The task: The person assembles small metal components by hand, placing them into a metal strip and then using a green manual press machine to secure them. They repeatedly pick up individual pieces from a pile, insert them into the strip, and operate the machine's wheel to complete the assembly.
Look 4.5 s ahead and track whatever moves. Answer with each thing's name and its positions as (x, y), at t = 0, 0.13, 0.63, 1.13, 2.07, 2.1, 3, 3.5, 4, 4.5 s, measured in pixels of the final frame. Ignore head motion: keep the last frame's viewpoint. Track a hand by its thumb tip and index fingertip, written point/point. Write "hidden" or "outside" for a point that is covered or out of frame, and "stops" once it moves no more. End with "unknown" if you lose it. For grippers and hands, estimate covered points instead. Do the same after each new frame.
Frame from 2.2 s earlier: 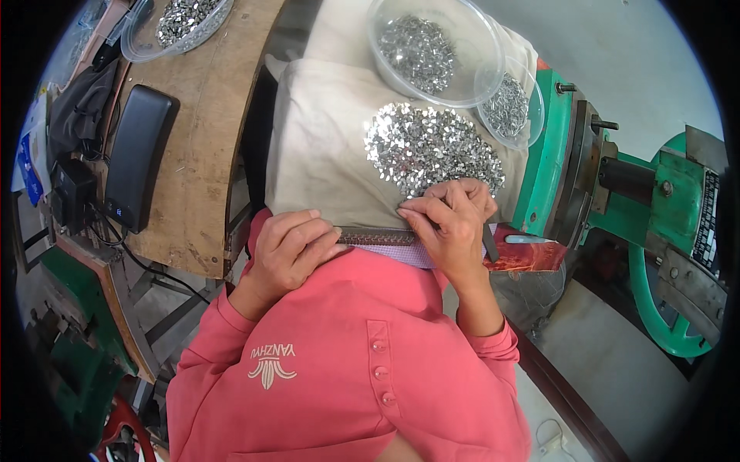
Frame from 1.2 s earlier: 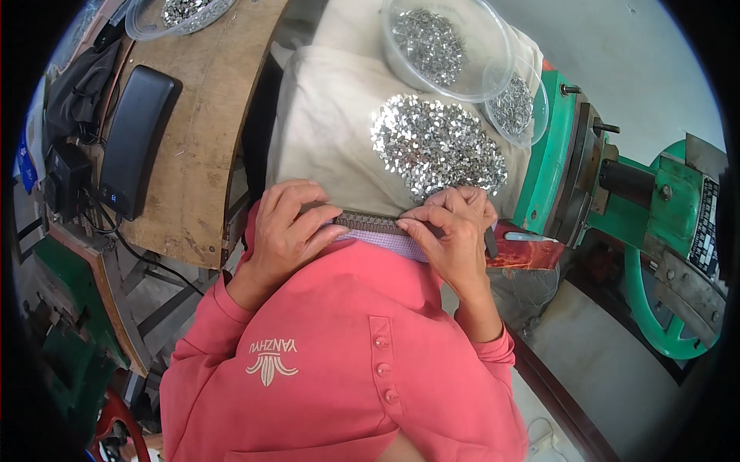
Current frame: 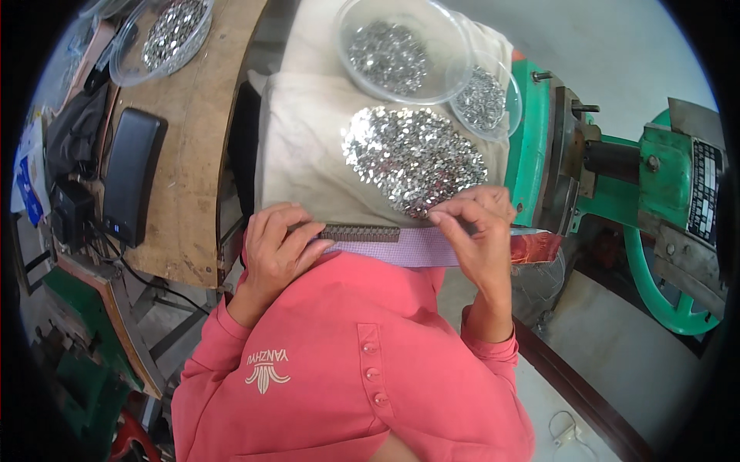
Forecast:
flat dark metal cover strip: (478, 236) (478, 236) (478, 236) (471, 237) (474, 236) (475, 237) (438, 239) (371, 227) (374, 231) (375, 238)
left hand: (324, 243)/(315, 227) (326, 242)/(318, 226) (320, 240)/(316, 218) (318, 238)/(316, 224) (322, 238)/(320, 222) (322, 238)/(320, 222) (310, 220)/(306, 214) (323, 216)/(308, 218) (326, 225)/(313, 225) (327, 246)/(325, 226)
right hand: (434, 216)/(438, 210) (474, 176)/(479, 170) (483, 214)/(491, 202) (470, 253)/(484, 237) (477, 253)/(486, 236) (477, 253)/(486, 236) (450, 255)/(459, 239) (392, 241)/(392, 222) (398, 243)/(403, 223) (393, 251)/(401, 233)

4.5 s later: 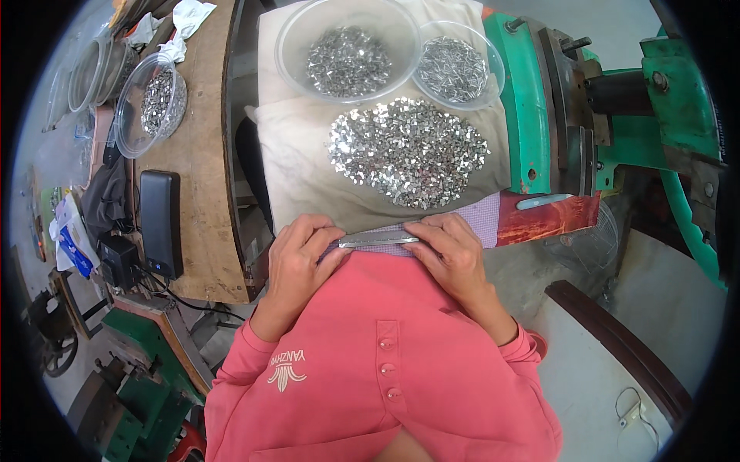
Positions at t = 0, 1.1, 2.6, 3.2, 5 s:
slotted metal jig strip: (368, 241) (568, 175) hidden hidden hidden
flat dark metal cover strip: (387, 236) (586, 206) hidden hidden hidden
steel die block: (577, 148) (577, 148) (577, 148) (563, 156) (569, 156)
left hand: (343, 251)/(336, 233) (551, 170)/(573, 157) (536, 167)/(569, 166) (537, 168)/(563, 163) (544, 190)/(556, 121)
right hand: (410, 246)/(412, 226) (570, 224)/(589, 220) (578, 187)/(586, 176) (571, 149)/(563, 146) unknown

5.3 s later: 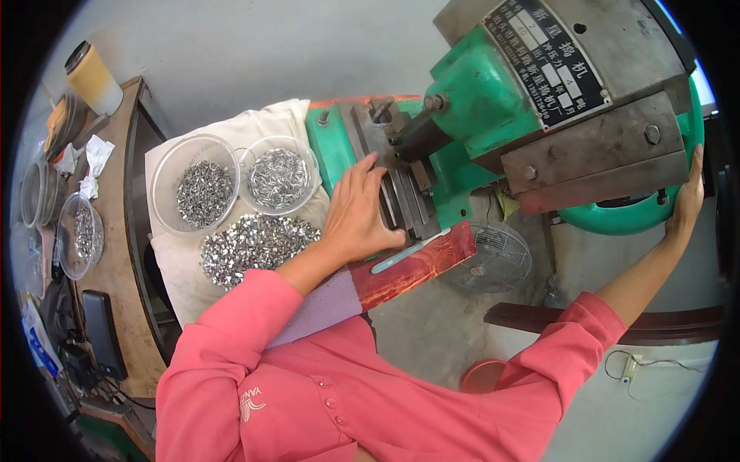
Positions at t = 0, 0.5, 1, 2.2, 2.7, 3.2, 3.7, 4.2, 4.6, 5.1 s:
green press handwheel: (659, 194) (635, 214) (635, 216) (678, 171) (632, 207) (676, 167) (682, 157) (657, 188) (635, 200) (635, 200)
steel die block: (400, 201) (395, 171) (396, 167) hidden (389, 164) (394, 167) (394, 201) (404, 203) (404, 197) (416, 195)
left hand: (394, 231)/(381, 169) (393, 200)/(374, 139) (395, 192)/(379, 134) unknown
right hand: (696, 146)/(679, 149) (697, 139)/(683, 141) (702, 144)/(685, 136) (700, 170)/(679, 162) (675, 203)/(663, 183) (688, 181)/(669, 171) (684, 191)/(666, 179) (633, 227)/(625, 205) (556, 221)/(557, 224) (450, 184)/(443, 177)

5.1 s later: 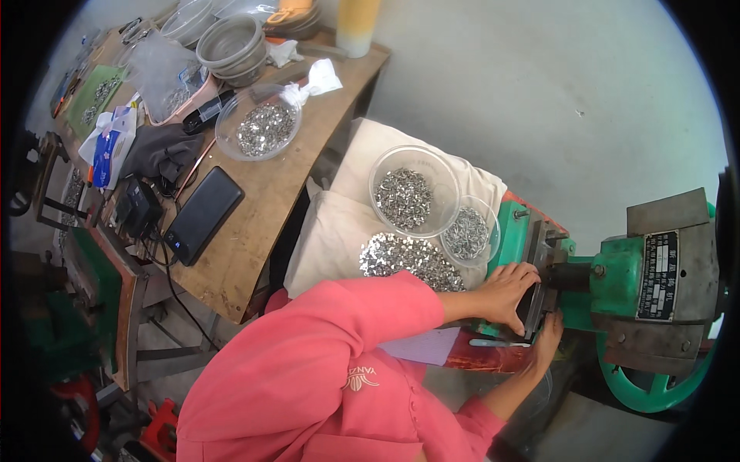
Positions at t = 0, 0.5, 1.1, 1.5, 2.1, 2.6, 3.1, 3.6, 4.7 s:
slotted metal jig strip: hidden hidden hidden (463, 288) (426, 164) (382, 336) (378, 332) stops
flat dark metal cover strip: hidden hidden (511, 367) (486, 309) (461, 245) (452, 346) (455, 341) stops
left hand: (514, 334)/(536, 279) (515, 329)/(535, 280) (506, 342)/(509, 326) (470, 294)/(469, 287) (412, 180)/(423, 158) (375, 333)/(378, 332) (353, 337)/(356, 323) (369, 303)/(371, 292) (347, 288)/(353, 281)
right hand: (550, 313)/(547, 304) (527, 334)/(524, 341) (497, 386)/(497, 383) (484, 313)/(494, 299) (480, 258)/(487, 247) (458, 351)/(467, 344) (435, 343)/(444, 340) (402, 295)/(404, 289) (379, 305)/(382, 301)

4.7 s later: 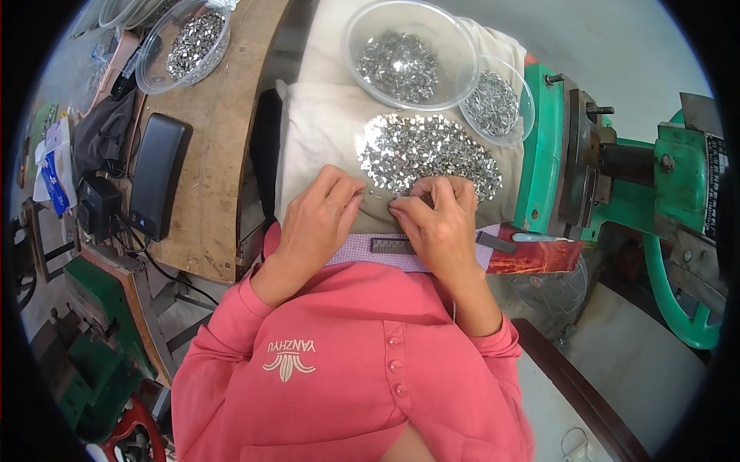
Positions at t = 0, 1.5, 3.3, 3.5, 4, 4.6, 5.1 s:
left hand: (353, 198)/(357, 187) (367, 211)/(366, 199) (352, 215)/(352, 210) (349, 229)/(347, 216) (356, 226)/(354, 214) (359, 217)/(354, 208) (344, 224)/(348, 210)
right hand: (398, 211)/(401, 206) (413, 216)/(413, 208) (414, 224)/(415, 217) (402, 221)/(404, 215) (401, 242)/(403, 237) (406, 215)/(407, 211) (409, 210)/(409, 204)

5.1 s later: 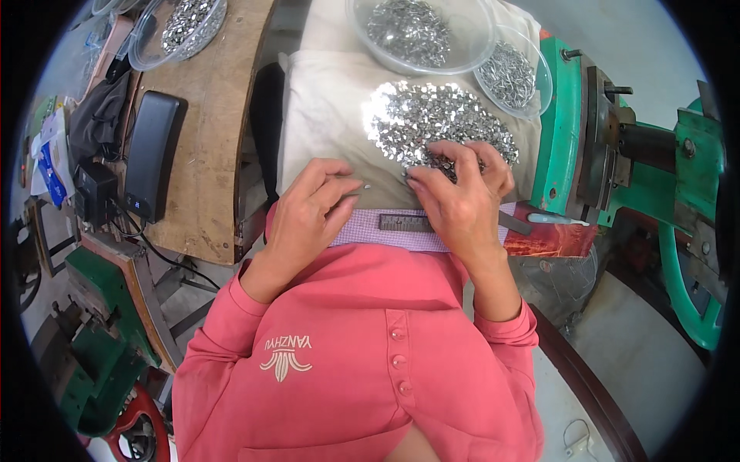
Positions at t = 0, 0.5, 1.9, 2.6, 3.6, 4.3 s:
slotted metal jig strip: (410, 223) (410, 223) (412, 224) (389, 224) (403, 221) (401, 220)
left hand: (349, 201)/(353, 185) (362, 196)/(359, 191) (393, 233)/(391, 220) (389, 238)/(386, 213) (376, 231)/(373, 220) (387, 234)/(387, 214)
right hand: (419, 185)/(419, 178) (430, 193)/(427, 181) (416, 192)/(414, 185) (409, 197)/(411, 190) (428, 198)/(432, 191) (414, 227)/(415, 219)

